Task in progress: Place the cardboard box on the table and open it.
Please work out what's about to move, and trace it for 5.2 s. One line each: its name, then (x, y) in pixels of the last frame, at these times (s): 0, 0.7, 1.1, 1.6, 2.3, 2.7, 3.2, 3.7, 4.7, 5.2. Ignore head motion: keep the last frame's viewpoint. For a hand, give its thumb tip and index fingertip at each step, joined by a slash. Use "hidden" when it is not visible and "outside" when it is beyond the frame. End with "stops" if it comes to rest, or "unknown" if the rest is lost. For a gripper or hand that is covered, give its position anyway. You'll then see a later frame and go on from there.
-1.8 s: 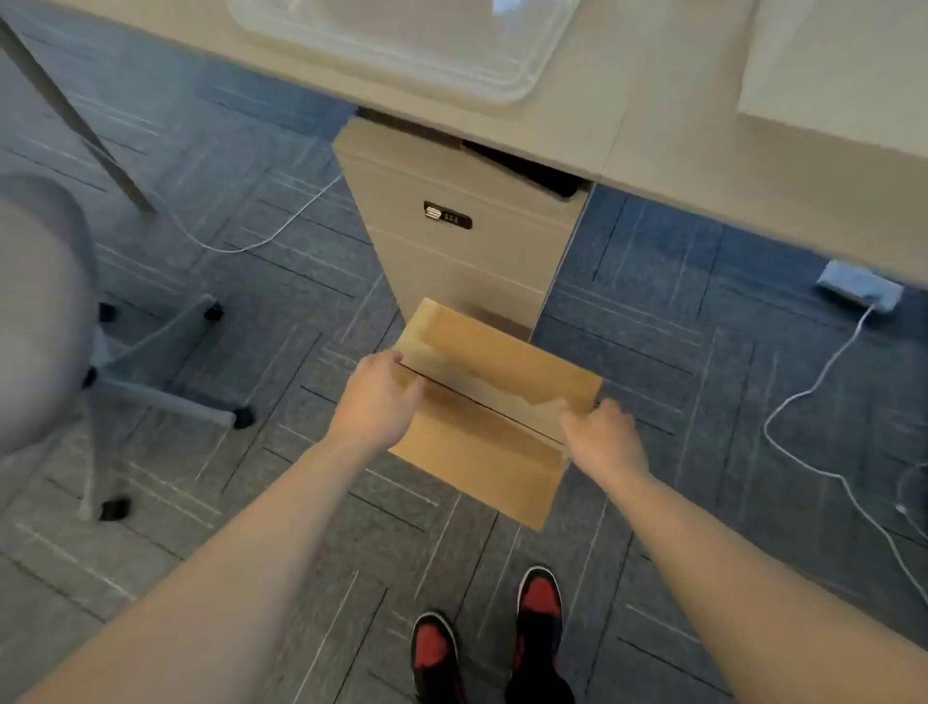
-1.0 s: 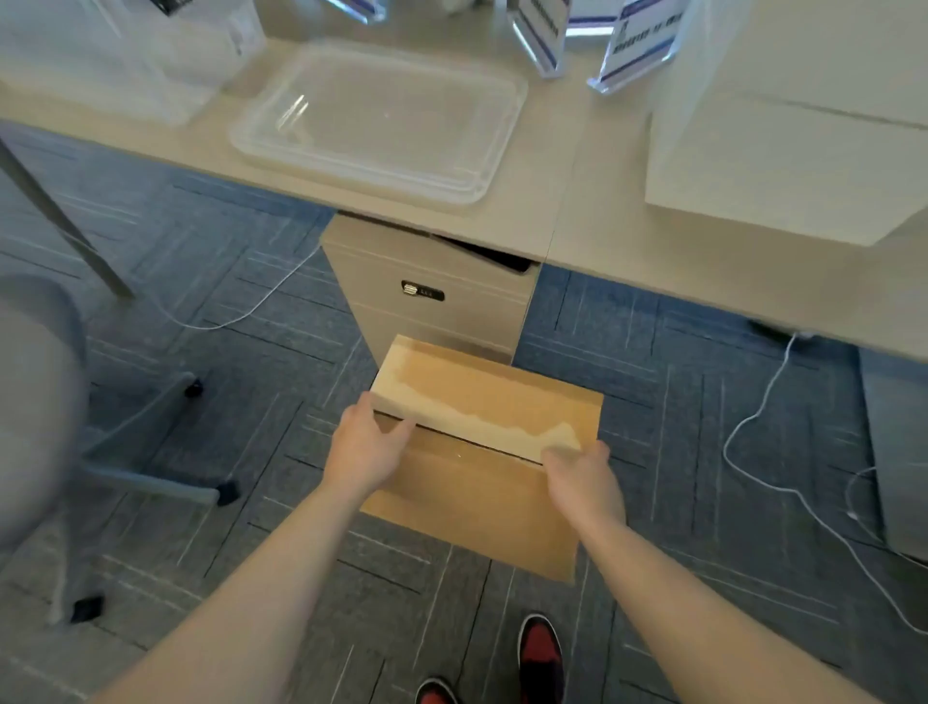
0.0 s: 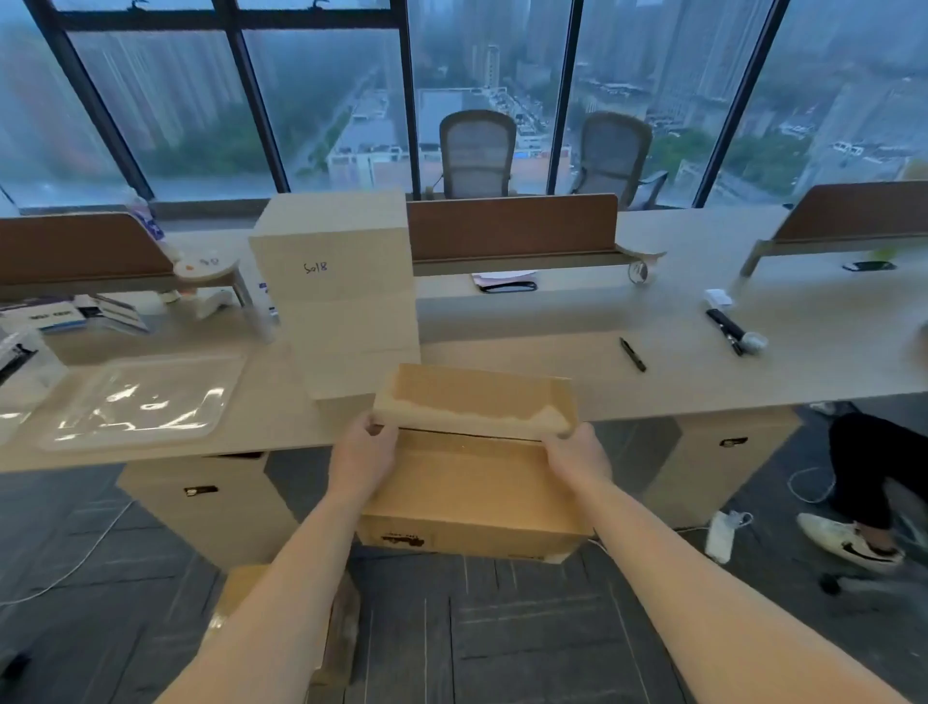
brown cardboard box: (473, 457) (552, 332) (550, 301) (564, 303) (567, 301) (567, 308) (559, 322) (563, 323) (569, 303) (553, 319)
left hand: (392, 419)/(385, 413) (485, 319)/(489, 326) (496, 294)/(494, 296) (511, 310)/(505, 307) (506, 284)/(507, 301) (524, 327)/(521, 335) (527, 350)/(523, 351) (528, 336)/(525, 342) (501, 253)/(500, 262) (516, 289)/(511, 288)
right hand: (549, 433)/(570, 434) (613, 333)/(620, 329) (600, 306)/(601, 302) (605, 312)/(599, 305) (629, 279)/(624, 302) (623, 328)/(633, 331) (592, 344)/(593, 346) (593, 329)/(595, 337) (584, 243)/(573, 261) (552, 283)/(552, 287)

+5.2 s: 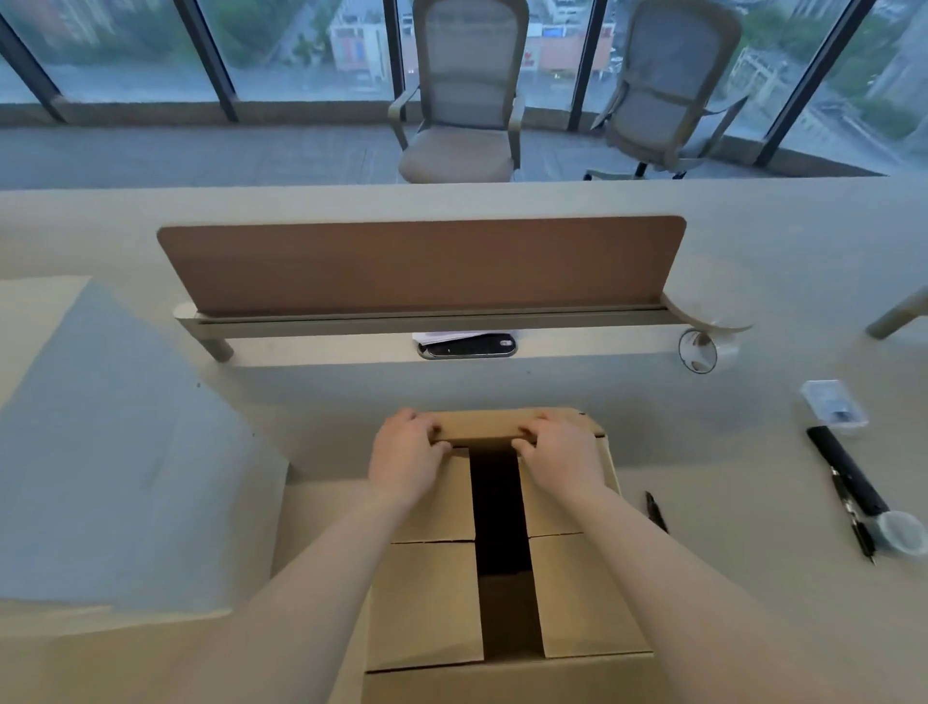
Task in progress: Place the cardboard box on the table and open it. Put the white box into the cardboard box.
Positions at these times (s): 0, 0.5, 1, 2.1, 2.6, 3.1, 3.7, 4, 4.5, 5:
brown cardboard box: (502, 552) (500, 555) (504, 579) (501, 577) (505, 564) (504, 562) (491, 527) stops
white box with handwritten label: (80, 435) (80, 435) (80, 435) (80, 435) (80, 435) (80, 435) (80, 435) (80, 435) (80, 435) (55, 415)
left hand: (445, 438)/(437, 426) (445, 436)/(437, 437) (496, 536)/(498, 511) (338, 542)/(348, 523) (368, 552)/(374, 528) (376, 545)/(373, 513) (332, 589)/(341, 573) outside/(31, 611) outside outside
right hand: (517, 433)/(519, 427) (518, 429)/(517, 442) (524, 526)/(518, 510) (662, 553)/(658, 515) (639, 541)/(636, 519) (633, 526)/(629, 511) (532, 529)/(534, 544) (245, 525)/(268, 523) outside outside

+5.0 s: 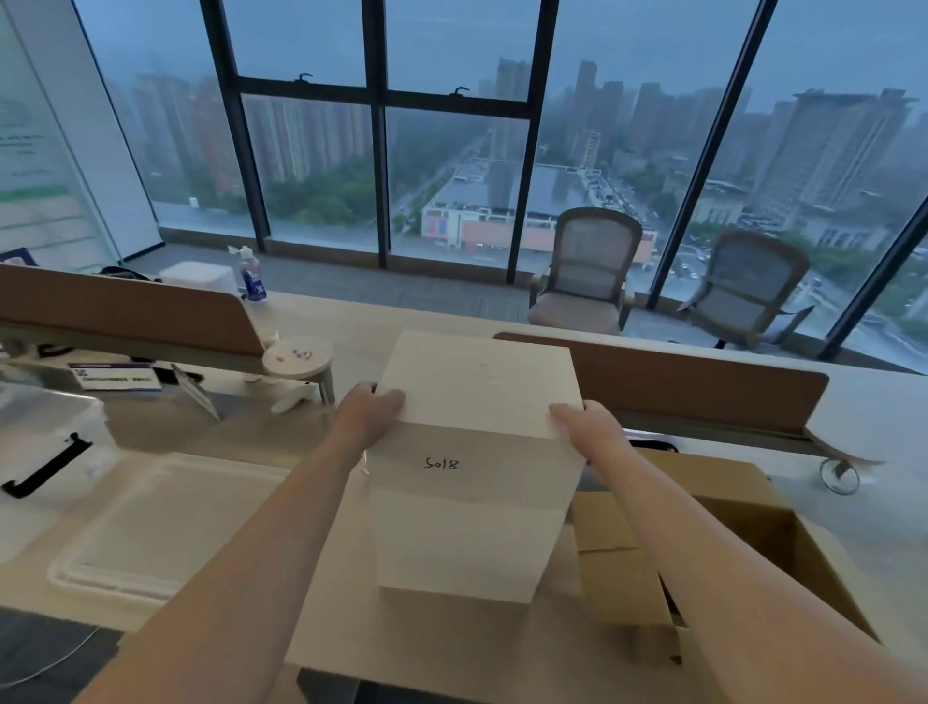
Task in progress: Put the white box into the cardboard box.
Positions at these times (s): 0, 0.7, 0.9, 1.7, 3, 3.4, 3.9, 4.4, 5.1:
brown cardboard box: (718, 559) (718, 559) (718, 559) (718, 559) (718, 559) (718, 559) (718, 559) (718, 559) (739, 604)
white box with handwritten label: (476, 421) (505, 403) (560, 402) (764, 516) (754, 561) (734, 569) (739, 576) (745, 559) (745, 559)
left hand: (399, 393)/(394, 399) (449, 374)/(438, 372) (508, 371)/(491, 372) (752, 497)/(706, 489) (714, 547)/(689, 549) (672, 570)/(670, 571) (681, 577)/(679, 584) (704, 617)/(689, 621) (723, 626)/(708, 608)
right hand: (552, 403)/(561, 409) (588, 390)/(600, 395) (662, 388)/(668, 395) (893, 510)/(883, 512) (855, 577)/(851, 569) (818, 591)/(823, 587) (843, 607)/(835, 590) (908, 660)/(912, 676) outside/(907, 645)

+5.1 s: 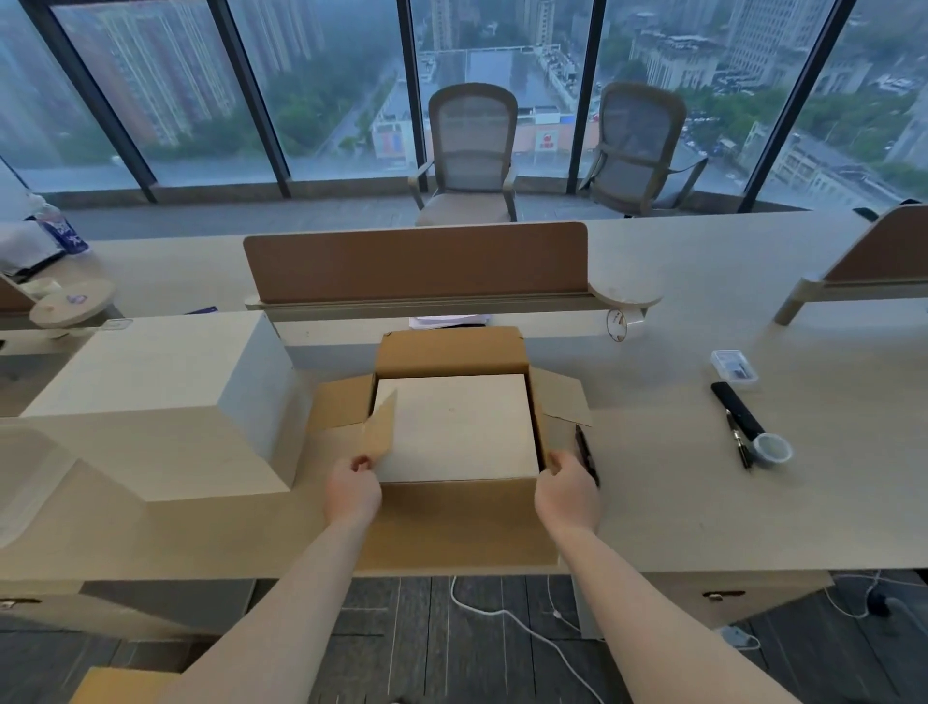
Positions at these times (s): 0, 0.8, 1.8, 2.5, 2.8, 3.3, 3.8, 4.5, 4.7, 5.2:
brown cardboard box: (457, 453) (450, 446) (452, 439) (449, 428) (447, 427) (444, 420) (441, 419) (454, 418) (453, 408) (447, 430)
left hand: (360, 473)/(366, 461) (353, 438)/(363, 441) (371, 441)/(376, 418) (364, 464)/(364, 478) (352, 410)/(355, 418) (375, 421)/(381, 436) (387, 369)/(389, 384) (390, 330)/(370, 332) (385, 314)/(364, 314) (378, 361)/(373, 380)
right hand: (553, 470)/(547, 457) (532, 430)/(536, 424) (509, 427)/(520, 412) (542, 472)/(548, 482) (545, 408)/(543, 433) (494, 417)/(497, 420) (486, 379)/(489, 385) (503, 334)/(515, 336) (505, 311)/(526, 315) (506, 357)/(524, 357)

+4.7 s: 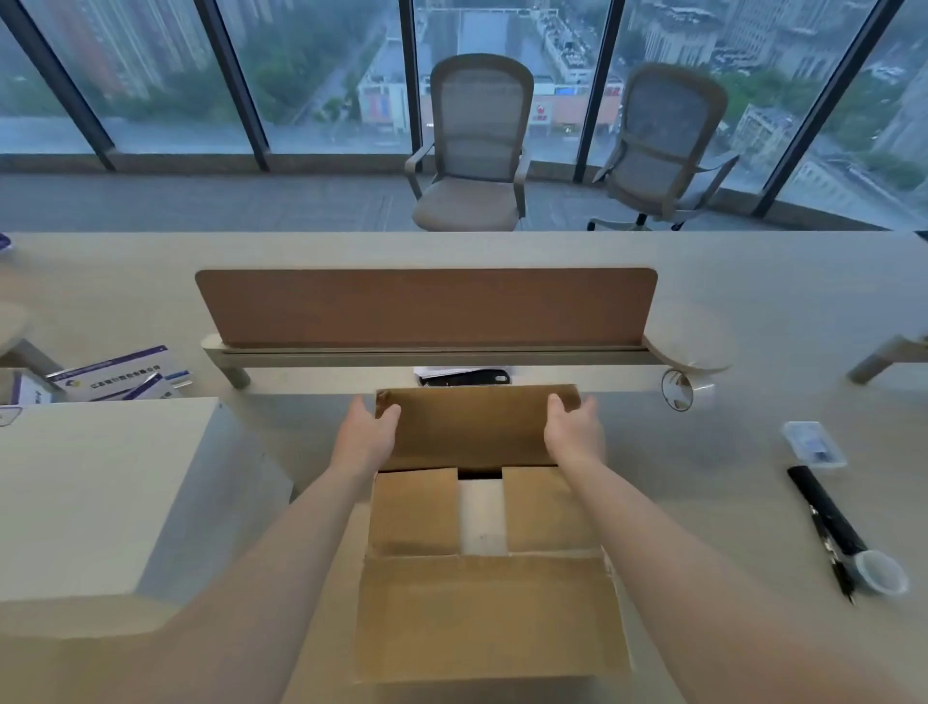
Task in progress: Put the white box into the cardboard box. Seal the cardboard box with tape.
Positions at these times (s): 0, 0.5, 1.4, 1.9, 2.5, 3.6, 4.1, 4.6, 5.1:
brown cardboard box: (484, 534) (491, 571) (488, 558) (511, 552) stops
roll of clear tape: (686, 390) (686, 390) (686, 390) (686, 390) (686, 390) (697, 409) (700, 417) (643, 428) (450, 498)
left hand: (394, 401)/(363, 393) (385, 488)/(378, 514) (480, 555)/(468, 498) (526, 505)/(517, 492) (673, 387)/(671, 392) (703, 375)/(696, 375) (699, 383)/(698, 378) (613, 391)/(613, 395) (391, 487)/(392, 494)
right hand: (559, 400)/(582, 399) (572, 492)/(593, 484) (497, 551)/(505, 509) (576, 511)/(572, 512) (728, 421)/(721, 431) (709, 378)/(708, 377) (707, 382)/(706, 382) (630, 382)/(633, 392) (452, 455)/(472, 498)

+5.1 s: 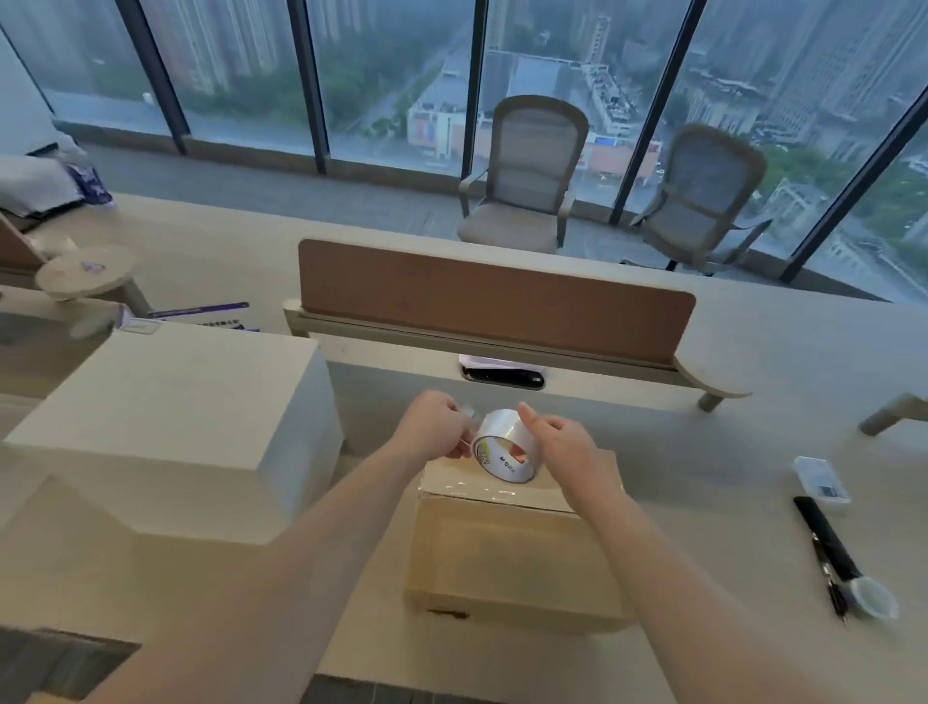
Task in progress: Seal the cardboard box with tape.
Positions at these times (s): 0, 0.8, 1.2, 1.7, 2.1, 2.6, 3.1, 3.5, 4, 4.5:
roll of clear tape: (506, 446) (466, 496) (463, 502) (457, 507) (456, 504) (454, 500) (508, 509) (558, 508) (566, 518) (572, 516)
left hand: (462, 426)/(463, 431) (389, 491)/(389, 494) (384, 498)/(386, 498) (386, 503)/(391, 509) unknown
right hand: (521, 402)/(526, 447) (442, 462)/(466, 480) (444, 471)/(459, 478) (445, 474)/(446, 481) unknown

